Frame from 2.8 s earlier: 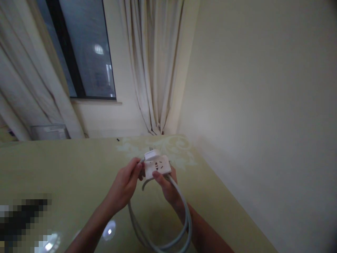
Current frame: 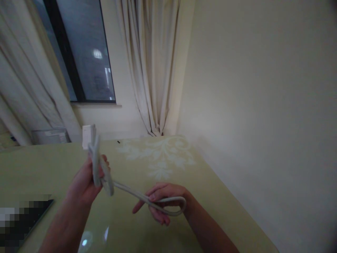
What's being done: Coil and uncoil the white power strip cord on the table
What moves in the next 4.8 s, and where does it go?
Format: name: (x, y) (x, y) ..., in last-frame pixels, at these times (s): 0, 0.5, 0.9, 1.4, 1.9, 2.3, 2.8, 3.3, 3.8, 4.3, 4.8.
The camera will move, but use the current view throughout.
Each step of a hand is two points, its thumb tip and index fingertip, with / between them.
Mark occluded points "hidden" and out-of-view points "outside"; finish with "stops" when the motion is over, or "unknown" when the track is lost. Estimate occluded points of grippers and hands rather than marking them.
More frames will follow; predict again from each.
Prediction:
white power strip with cord and plug: (110, 181) (137, 166) (157, 172) (170, 169) (175, 160) (175, 161) (176, 160) (176, 161) (176, 161) (176, 161) (176, 165)
left hand: (102, 154)/(99, 160) (123, 159)/(125, 164) (147, 175)/(147, 173) (165, 171)/(161, 165) unknown
right hand: (151, 200)/(134, 216) (141, 197)/(148, 166) (163, 166)/(167, 169) (177, 165)/(181, 161) (181, 159)/(188, 153) (184, 155)/(189, 153) (179, 158)/(179, 155) (162, 178)/(160, 188) (152, 184)/(155, 187) (169, 176)/(172, 162) (169, 175)/(171, 173)

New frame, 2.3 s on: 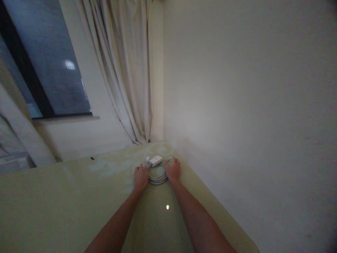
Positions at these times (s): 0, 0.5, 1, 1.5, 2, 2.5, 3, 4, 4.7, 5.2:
white power strip with cord and plug: (157, 169) (155, 169) (156, 170) (156, 170) (156, 170) (155, 174) (127, 207) (120, 214) (125, 202) (137, 194)
left hand: (144, 167)/(145, 166) (135, 200)/(131, 211) (109, 217)/(101, 234) (109, 216)/(110, 209) (107, 216)/(107, 208) (113, 220)/(117, 215) (108, 209)/(119, 211) (126, 232)/(124, 214) (78, 214)/(77, 210) (30, 227)/outside
right hand: (167, 161)/(172, 157) (159, 166)/(160, 163) (141, 193)/(140, 204) (130, 203)/(134, 205) (150, 188)/(152, 172) (149, 187)/(152, 184) (111, 226)/(115, 216) (113, 219)/(114, 223) (177, 164)/(178, 170) (229, 125)/(218, 140)

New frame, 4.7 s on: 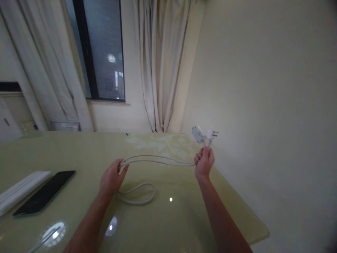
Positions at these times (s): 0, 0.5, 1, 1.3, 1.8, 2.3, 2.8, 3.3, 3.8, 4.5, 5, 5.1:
white power strip with cord and plug: (163, 161) (187, 147) (175, 147) (162, 155) (167, 157) (150, 155) (141, 153) (138, 158) (142, 151) (140, 158) (143, 155) (139, 147)
left hand: (126, 164)/(124, 162) (105, 160)/(92, 159) (111, 162)/(113, 167) (124, 172)/(123, 165) (109, 171)/(118, 159) (177, 154)/(177, 152) (164, 141)/(166, 141) (127, 131)/(130, 133) (165, 144)/(164, 153) (169, 141)/(170, 140) (161, 140)/(159, 142) (156, 137)/(155, 138)
right hand: (206, 144)/(203, 151) (263, 115)/(251, 124) (234, 118)/(224, 132) (199, 125)/(196, 134) (195, 126)/(187, 133) (175, 132)/(171, 142) (181, 131)/(174, 138) (178, 139)/(176, 144) (163, 141)/(158, 147) (169, 136)/(162, 146) (164, 141)/(164, 138) (155, 150)/(159, 135)

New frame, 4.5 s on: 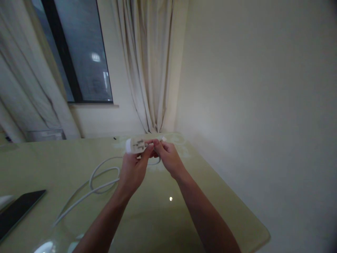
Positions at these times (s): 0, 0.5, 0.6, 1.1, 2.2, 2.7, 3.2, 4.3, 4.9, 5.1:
white power strip with cord and plug: (115, 170) (116, 168) (109, 160) (123, 169) (138, 156) (148, 187) (143, 190) (139, 171) (146, 171) (150, 170)
left hand: (154, 144)/(156, 143) (142, 145)/(141, 147) (135, 141)/(135, 143) (126, 132)/(129, 139) (50, 134)/(65, 152) (70, 136)/(75, 139) (106, 139)/(109, 136) (64, 136)/(62, 132) (147, 141)/(151, 142) (152, 141)/(150, 148)
right hand: (153, 138)/(148, 150) (147, 144)/(150, 141) (138, 156)/(142, 138) (136, 161)/(136, 155) (217, 130)/(223, 142) (211, 125)/(216, 131) (171, 134)/(170, 136) (211, 114)/(209, 116) (151, 131)/(144, 131) (155, 128)/(143, 131)

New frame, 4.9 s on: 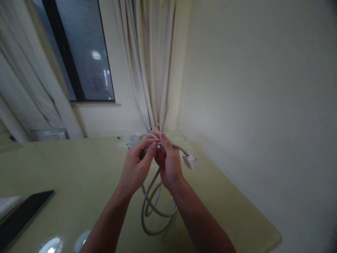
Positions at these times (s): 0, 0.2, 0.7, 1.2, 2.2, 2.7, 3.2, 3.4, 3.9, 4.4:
white power strip with cord and plug: (157, 174) (160, 173) (157, 172) (123, 170) (135, 173) (144, 172) (169, 162) (162, 177) (141, 169) (158, 175)
left hand: (157, 143)/(160, 144) (161, 143)/(159, 150) (162, 144)/(157, 137) (127, 133)/(124, 132) (127, 132)/(127, 138) (124, 137)/(125, 138) unknown
right hand: (161, 133)/(152, 133) (165, 130)/(152, 133) (165, 128)/(156, 138) (132, 154)/(144, 130) (133, 158)/(137, 151) (155, 152)/(145, 152) (266, 146)/(246, 159) (251, 132)/(238, 148) (142, 143)/(141, 153) (151, 139)/(146, 141)

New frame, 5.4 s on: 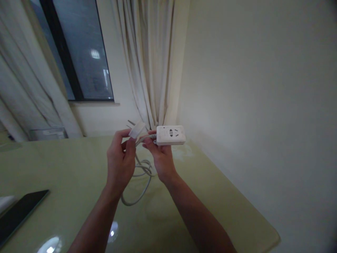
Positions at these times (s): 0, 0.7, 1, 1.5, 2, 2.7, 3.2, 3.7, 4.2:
white power strip with cord and plug: (148, 153) (151, 161) (150, 153) (148, 152) (142, 165) (127, 166) (127, 168) (130, 171) (139, 173)
left hand: (136, 138)/(135, 135) (141, 137)/(141, 139) (140, 139)/(139, 138) (147, 148)/(150, 141) (144, 148)/(147, 149) (121, 130)/(115, 139) (129, 141)/(124, 123) (129, 136)/(128, 132) (132, 135)/(131, 138)
right hand: (146, 139)/(150, 134) (149, 140)/(155, 132) (153, 134)/(155, 135) (146, 142)/(144, 144) (144, 140)/(131, 153) (127, 171)/(134, 160) (125, 166)/(133, 163) (134, 157)/(143, 168) (147, 149)/(140, 148)

